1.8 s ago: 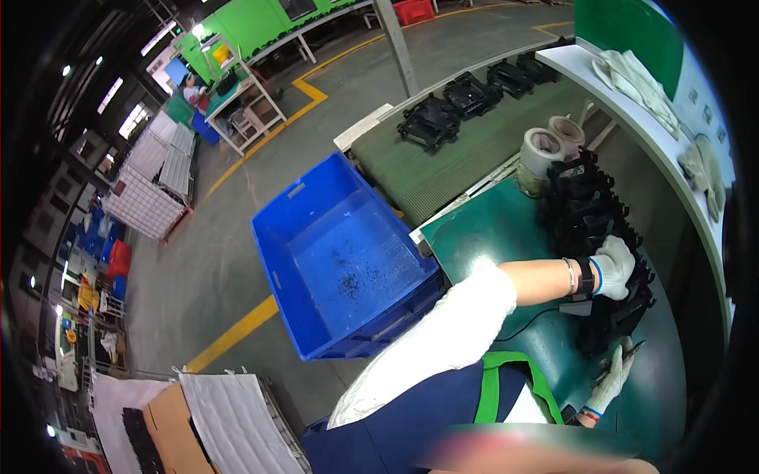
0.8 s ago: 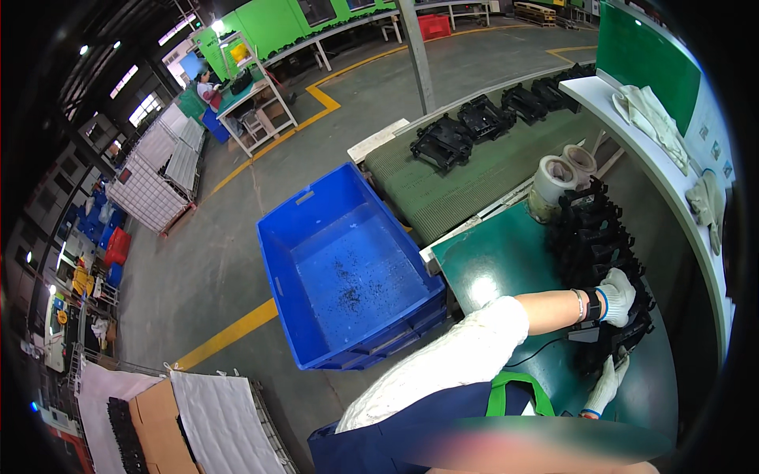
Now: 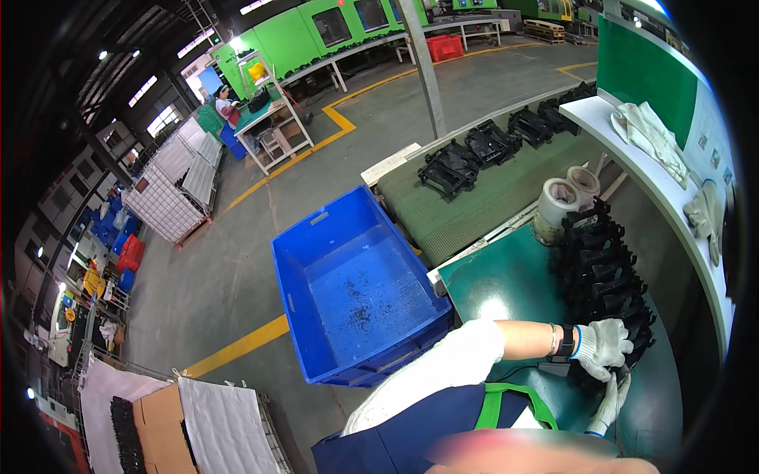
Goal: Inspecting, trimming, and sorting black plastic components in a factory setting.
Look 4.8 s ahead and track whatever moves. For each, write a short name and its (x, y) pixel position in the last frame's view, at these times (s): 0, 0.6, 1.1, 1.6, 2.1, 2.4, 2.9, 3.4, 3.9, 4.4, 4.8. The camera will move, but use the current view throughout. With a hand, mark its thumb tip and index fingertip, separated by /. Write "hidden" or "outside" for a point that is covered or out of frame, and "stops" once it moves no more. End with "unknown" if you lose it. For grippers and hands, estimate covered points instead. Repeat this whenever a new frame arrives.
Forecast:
row of nested black plastic frames: (602, 284) (602, 284) (602, 284) (602, 293) (599, 284) (600, 285) (607, 297) (608, 306) (610, 305) (588, 300) (588, 298)
metal cutting pliers: (621, 372) (602, 402) (593, 421) stops
left hand: (603, 378)/(612, 362) (605, 356)/(610, 342) (598, 275)/(601, 247) (586, 251)/(584, 222) (583, 224)/(577, 202) (589, 236)/(583, 211) (592, 246)/(585, 250) (594, 252)/(593, 251) (594, 259)/(594, 265) (564, 255)/(564, 260) (567, 257)/(566, 263)
right hand: (614, 374)/(626, 367) (588, 407)/(606, 403) (626, 364)/(634, 374) (620, 323)/(628, 350) (612, 320)/(630, 340) (624, 325)/(632, 347) (630, 336)/(628, 342) (631, 344)/(625, 358) (630, 339)/(624, 341) (616, 336)/(614, 345) (614, 334)/(611, 342)

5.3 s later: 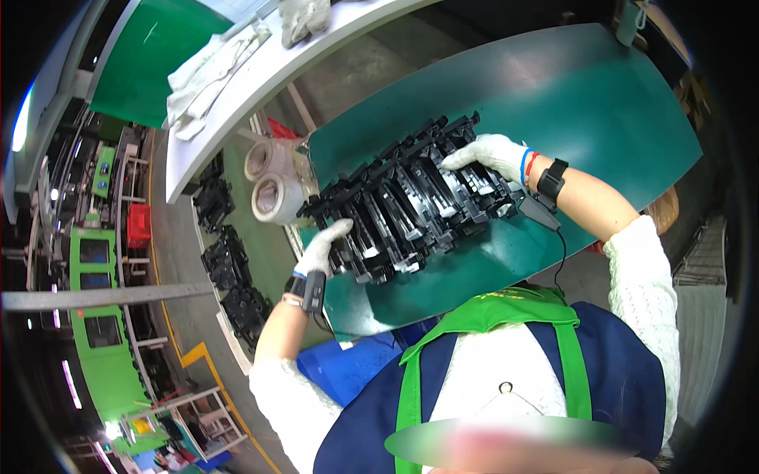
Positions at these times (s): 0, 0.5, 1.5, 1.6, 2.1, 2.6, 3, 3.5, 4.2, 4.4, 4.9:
row of nested black plastic frames: (406, 201) (401, 197) (519, 307) (544, 338) (615, 423) (616, 463) outside hidden outside outside outside
left hand: (347, 221)/(354, 218) (348, 206)/(353, 205) (469, 335)/(459, 310) (507, 364)/(498, 342) (615, 385)/(623, 369) (643, 425)/(641, 421) outside unknown
right hand: (446, 161)/(444, 164) (446, 141)/(439, 142) (589, 300)/(569, 283) (610, 325)/(598, 306) (617, 451)/(617, 443) outside outside outside outside outside outside

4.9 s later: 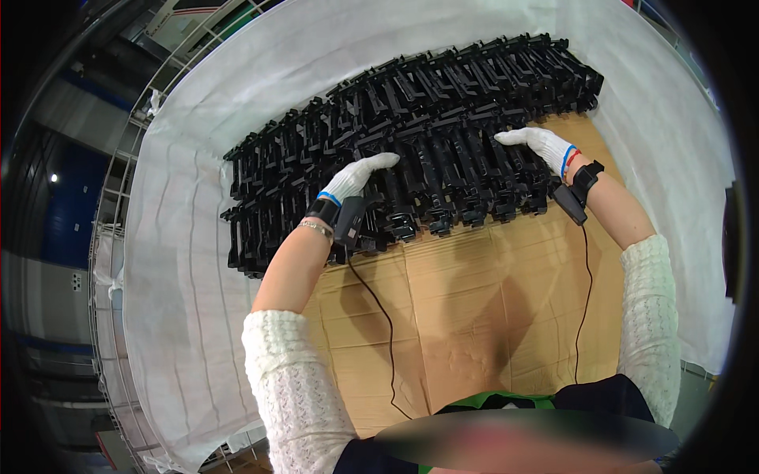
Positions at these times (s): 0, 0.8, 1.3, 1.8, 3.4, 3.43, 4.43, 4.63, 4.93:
left hand: (395, 155)/(400, 164) (379, 154)/(355, 177) (464, 235)/(491, 206) (469, 225)/(504, 215) (452, 312)/(451, 272) (455, 313)/(454, 275) (505, 394)/(502, 365) (497, 414)/(486, 393) (470, 446)/(460, 440)
right hand: (500, 136)/(487, 144) (492, 129)/(488, 136) (492, 134)/(488, 139) (488, 131)/(489, 138) (529, 136)/(508, 133) (538, 135)/(519, 134) (535, 287)/(536, 270) (500, 355)/(497, 332) (478, 427)/(469, 402)

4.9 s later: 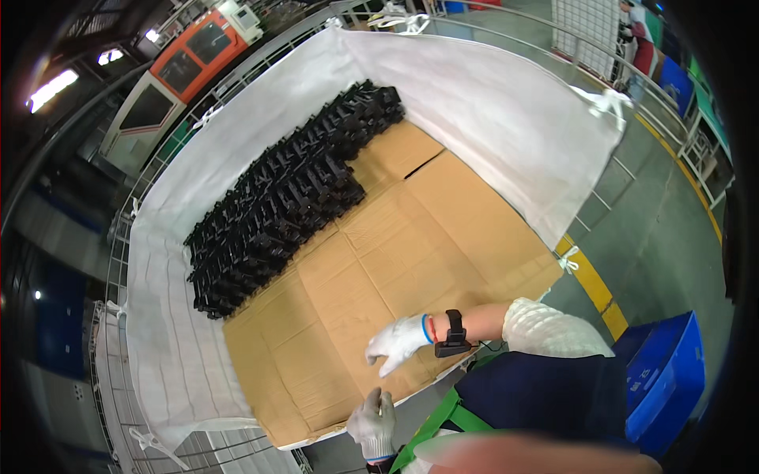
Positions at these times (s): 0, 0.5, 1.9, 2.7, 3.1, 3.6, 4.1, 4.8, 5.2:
black plastic frame: hidden hidden hidden (601, 447) (594, 440) (609, 434) (620, 395) (623, 472) hidden
black plastic frame: hidden hidden hidden (639, 377) (639, 377) (639, 377) (640, 372) outside hidden
left hand: (387, 394)/(377, 390) (427, 467)/(423, 464) outside (604, 446)/(605, 437) (589, 456)/(591, 442) (611, 436)/(613, 434) (630, 385)/(634, 376) (637, 465)/(640, 458) unknown
right hand: (384, 371)/(376, 356) outside outside unknown

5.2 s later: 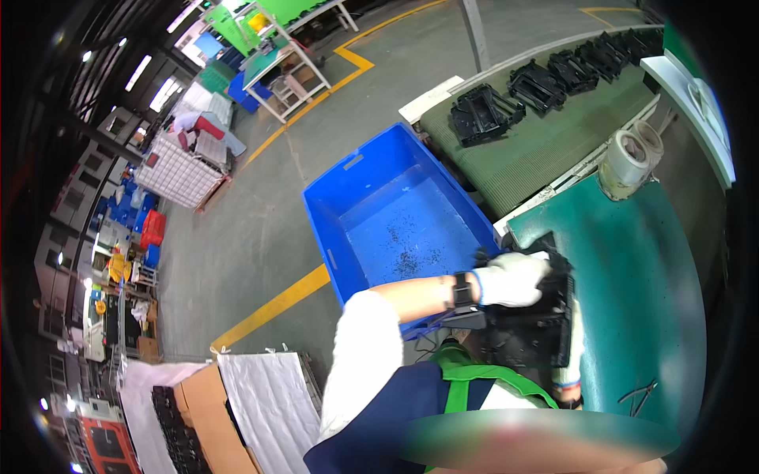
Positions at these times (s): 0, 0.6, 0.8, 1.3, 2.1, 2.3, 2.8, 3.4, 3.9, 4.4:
metal cutting pliers: (642, 395) (642, 395) (642, 395) (642, 395) (641, 398) (649, 384) (583, 295) (626, 281) (626, 260) (620, 295)
black plastic frame: (522, 322) (587, 315) (572, 276) (593, 261) (587, 252) (572, 260) (571, 260) (582, 240) (595, 239) (581, 240)
black plastic frame: (548, 290) (646, 345) (672, 341) (639, 350) (648, 338) stops
left hand: (534, 290)/(546, 274) (591, 291)/(589, 278) (583, 260)/(570, 256) (603, 240)/(595, 232) (581, 227)/(590, 212) (565, 228)/(575, 216) (561, 228)/(574, 220) (583, 226)/(594, 234) (587, 253)/(597, 239) (581, 272)/(599, 247)
right hand: (569, 312)/(567, 294) (662, 378)/(668, 364) (647, 377)/(667, 373) (598, 379)/(612, 369) (627, 407)/(640, 411) (628, 389)/(645, 387) (581, 323)/(600, 307) (609, 297)/(627, 299) (616, 285)/(639, 282) (607, 300)/(598, 311)

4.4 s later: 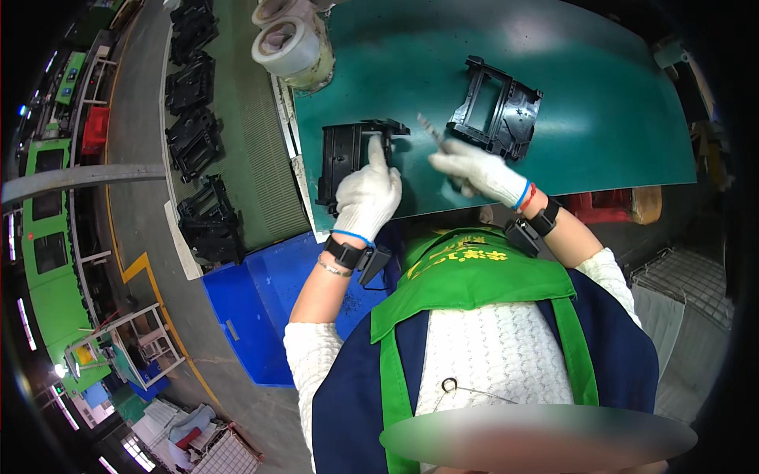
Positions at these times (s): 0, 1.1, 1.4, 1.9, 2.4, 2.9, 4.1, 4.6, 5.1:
metal cutting pliers: (434, 136) (485, 126) (468, 95) (403, 30) (413, 36) (398, 37) (401, 32) (451, 64) (488, 49)
black plastic frame: (356, 160) (384, 102) (348, 26) (325, 28) stops
black plastic frame: (498, 110) (498, 97) (479, 65) (370, 14) (378, 23) (363, 28) (335, 35) stops
black plastic frame: (210, 220) (210, 220) (210, 220) (199, 224) (215, 224) (220, 224) (366, 184) (411, 133) (322, 131)
black plastic frame: (194, 143) (194, 143) (194, 143) (194, 143) (194, 143) (194, 143) (373, 141) (437, 103) (450, 100)
left hand: (391, 173)/(370, 139) (386, 97)/(375, 75) (357, 19)/(350, 9) (197, 243)/(182, 244) (204, 232)/(204, 210) (206, 204)/(208, 198) (328, 155)/(323, 144) (390, 103)/(376, 107) (311, 111)/(295, 112)
right hand: (434, 158)/(443, 166) (480, 141)/(480, 108) (478, 109)/(464, 77) (406, 51)/(396, 25) (415, 57)/(404, 30) (393, 61)/(395, 33) (395, 57)/(387, 34) (452, 84)/(446, 66) (479, 64)/(480, 51)

